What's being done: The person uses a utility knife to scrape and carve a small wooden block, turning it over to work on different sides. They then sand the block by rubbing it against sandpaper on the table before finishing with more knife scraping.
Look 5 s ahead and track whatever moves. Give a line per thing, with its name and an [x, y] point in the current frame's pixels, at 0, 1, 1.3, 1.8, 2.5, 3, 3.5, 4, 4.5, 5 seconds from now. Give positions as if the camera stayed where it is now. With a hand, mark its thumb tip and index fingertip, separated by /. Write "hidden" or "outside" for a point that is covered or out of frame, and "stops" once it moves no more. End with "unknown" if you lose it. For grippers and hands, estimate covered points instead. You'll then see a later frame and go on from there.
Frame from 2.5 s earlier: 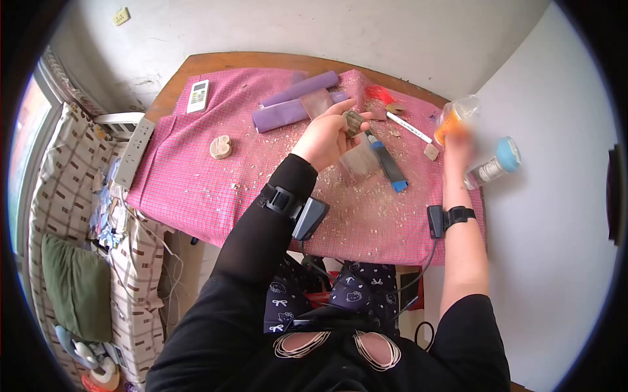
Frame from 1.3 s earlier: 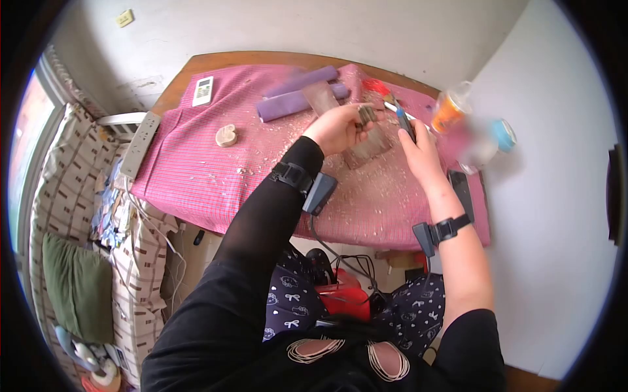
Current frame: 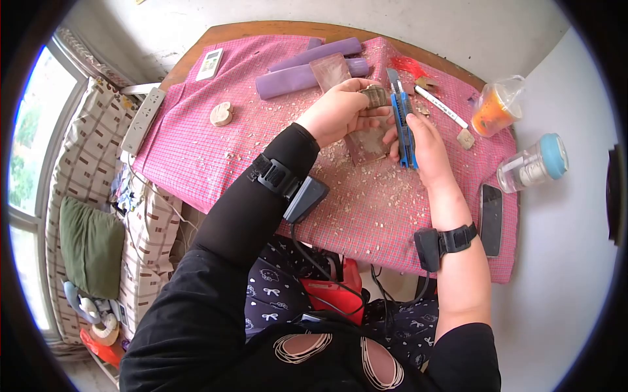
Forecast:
small wooden block: [374, 96] [375, 96] [377, 96] [377, 96] [378, 96] [373, 93] [370, 90] [365, 82] [374, 101] [368, 99]
blue and black utility knife: [402, 120] [433, 113] [437, 113] [436, 113] [444, 114] [440, 109] [436, 108] [421, 110] [403, 124] [400, 124]
left hand: [369, 101]/[380, 88] [367, 99]/[383, 86] [368, 96]/[385, 86] [364, 97]/[381, 84] [367, 96]/[386, 85] [383, 99]/[388, 92] [386, 100]/[392, 98] [375, 98]/[382, 90] [375, 93]/[389, 100] [383, 113]/[389, 108]
right hand: [409, 114]/[391, 122] [443, 106]/[422, 107] [443, 104]/[426, 109] [439, 105]/[426, 110] [438, 105]/[432, 113] [425, 109]/[423, 114] [423, 110]/[422, 114] [408, 119]/[409, 120] [394, 130]/[402, 123] [390, 133]/[401, 126]

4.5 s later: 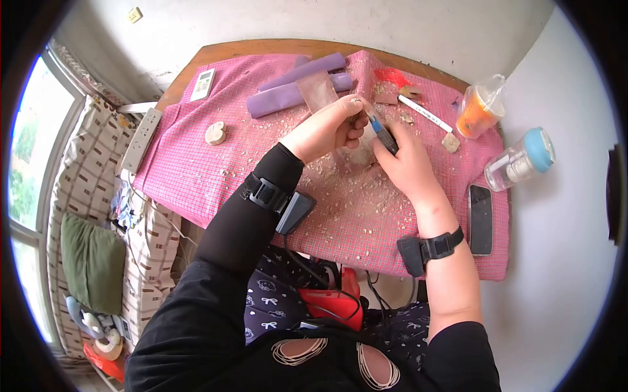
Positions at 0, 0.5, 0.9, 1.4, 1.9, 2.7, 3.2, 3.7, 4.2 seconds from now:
left hand: [355, 107]/[369, 112] [364, 125]/[371, 120] [377, 130]/[366, 120] [372, 121]/[359, 126] [375, 119]/[355, 123] [373, 120]/[354, 122] [378, 127]/[353, 125] [378, 122]/[355, 124] [369, 114]/[351, 121]
right hand: [376, 140]/[383, 133] [373, 143]/[383, 136] [370, 146]/[379, 144] [369, 148]/[385, 145] [368, 146]/[386, 142] [367, 147]/[388, 144] [367, 149]/[381, 149] [369, 149]/[382, 145] [370, 144]/[392, 142]

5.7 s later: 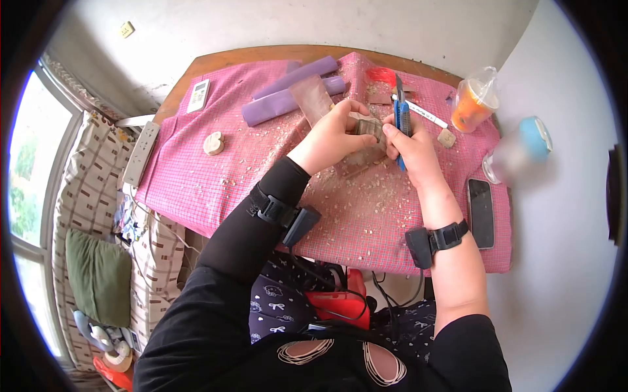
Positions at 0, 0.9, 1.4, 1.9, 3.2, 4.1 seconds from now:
small wooden block: [368, 129] [366, 126] [362, 133] [355, 121] [341, 122] [340, 124]
blue and black utility knife: [401, 120] [398, 125] [394, 127] [391, 132] [372, 151] [368, 152]
left hand: [374, 139]/[367, 114] [372, 144]/[366, 109] [370, 146]/[370, 110] [364, 131]/[363, 105] [368, 127]/[357, 122] [369, 128]/[354, 132]
right hand: [384, 126]/[386, 124] [384, 131]/[381, 127] [377, 132]/[376, 131] [394, 123]/[375, 136] [376, 142]/[357, 151] [368, 145]/[357, 154]

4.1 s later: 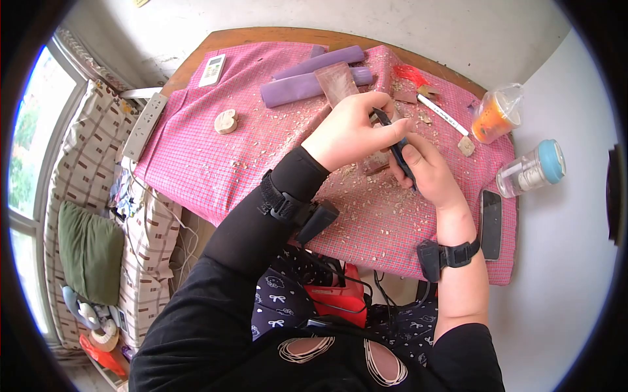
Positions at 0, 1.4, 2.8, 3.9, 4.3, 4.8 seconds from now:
blue and black utility knife: [399, 151] [395, 156] [413, 139] [404, 146] [407, 146] [403, 139]
left hand: [406, 127]/[387, 128] [403, 123]/[400, 135] [389, 109]/[401, 115] [404, 128]/[391, 111] [404, 130]/[389, 113] [402, 117]/[389, 120]
right hand: [402, 144]/[386, 151] [408, 142]/[380, 162] [422, 131]/[396, 138] [396, 157]/[395, 136] [396, 153]/[396, 133] [397, 147]/[411, 132]

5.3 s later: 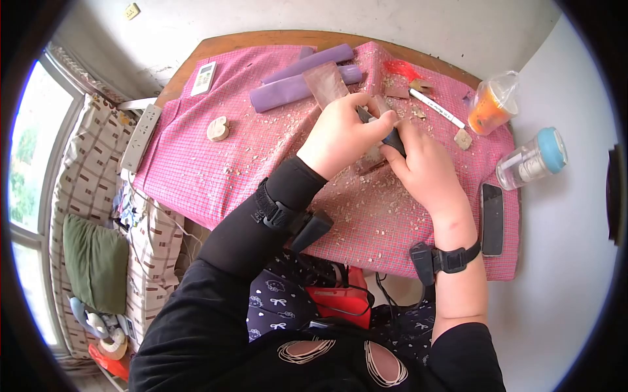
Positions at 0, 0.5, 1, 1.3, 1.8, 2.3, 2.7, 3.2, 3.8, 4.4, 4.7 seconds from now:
blue and black utility knife: [391, 138] [395, 144] [395, 144] [392, 140] [392, 140] [392, 146] [390, 141] [392, 141] [393, 146] [392, 136] [413, 117]
left hand: [392, 119]/[376, 123] [391, 122]/[372, 120] [392, 122]/[372, 120] [390, 122]/[370, 124] [392, 121]/[371, 126] [390, 126]/[366, 128] [389, 119]/[369, 123] [393, 123]/[372, 122] [394, 128]/[366, 95] [388, 117]/[362, 99] [383, 115]/[369, 94]
right hand: [384, 147]/[393, 134] [384, 151]/[390, 143] [384, 152]/[392, 146] [386, 148]/[401, 142] [387, 148]/[398, 140] [383, 154]/[389, 146] [383, 149]/[396, 144] [381, 152]/[389, 143] [384, 154]/[386, 145] [384, 145]/[399, 136] [406, 122]/[405, 129]

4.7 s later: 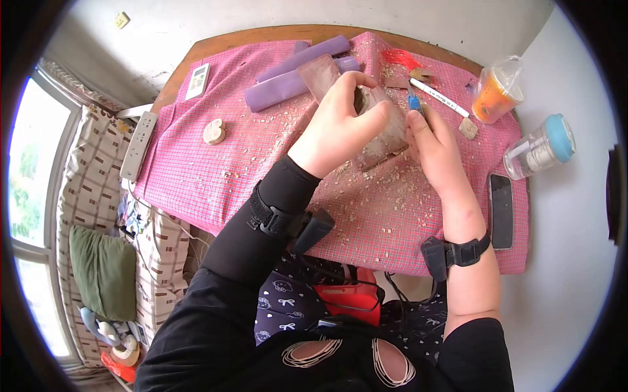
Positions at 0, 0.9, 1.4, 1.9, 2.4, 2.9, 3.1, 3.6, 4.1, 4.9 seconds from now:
small wooden block: [358, 100] [395, 112] [425, 95] [427, 97] [397, 116] [388, 116] [387, 120] [372, 97] [376, 102] [375, 103]
blue and black utility knife: [415, 108] [426, 120] [453, 111] [452, 113] [430, 117] [416, 121] [414, 127] [406, 131] [403, 125] [416, 112]
left hand: [383, 107]/[367, 86] [372, 104]/[373, 75] [393, 311]/[375, 231] [447, 249]/[444, 207] [417, 126]/[406, 142] [400, 131]/[397, 142] [403, 134]/[394, 149] [377, 104]/[376, 96] [377, 110]/[379, 91] [384, 108]/[371, 106]
right hand: [408, 114]/[408, 120] [410, 114]/[411, 112] [439, 101]/[439, 103] [440, 101]/[437, 105] [414, 119]/[410, 118] [403, 129]/[400, 127] [401, 132]/[400, 127] [398, 139]/[400, 128] [401, 137]/[411, 131] [412, 122]/[424, 127]

